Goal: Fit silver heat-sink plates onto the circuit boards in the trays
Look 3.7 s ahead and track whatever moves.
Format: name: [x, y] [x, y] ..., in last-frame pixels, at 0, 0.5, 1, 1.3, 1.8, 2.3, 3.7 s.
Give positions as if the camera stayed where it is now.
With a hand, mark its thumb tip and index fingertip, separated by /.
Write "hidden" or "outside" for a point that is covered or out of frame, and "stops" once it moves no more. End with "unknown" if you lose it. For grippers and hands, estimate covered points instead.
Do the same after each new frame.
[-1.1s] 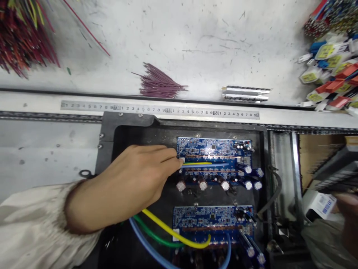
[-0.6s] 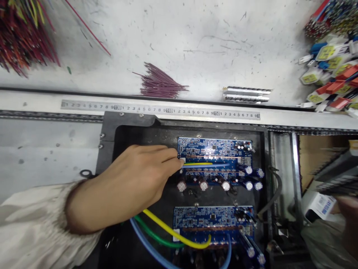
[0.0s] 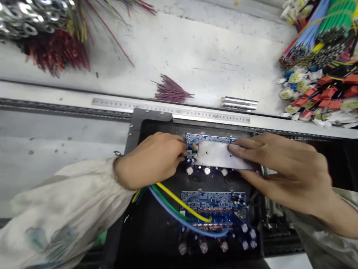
silver heat-sink plate: [225, 155] [219, 152] [218, 156] [213, 156] [213, 156] [214, 155] [218, 155]
left hand: [179, 154]/[178, 160] [174, 153]/[184, 150] [177, 153]/[189, 153] [173, 155]/[183, 156] [178, 153]/[202, 151] [183, 155]/[202, 152] [190, 158]/[205, 150]
right hand: [246, 165]/[234, 154] [229, 162]/[219, 149] [228, 164]/[215, 153] [226, 165]/[214, 154] [229, 163]/[217, 153] [232, 161]/[218, 152] [236, 163]/[224, 154]

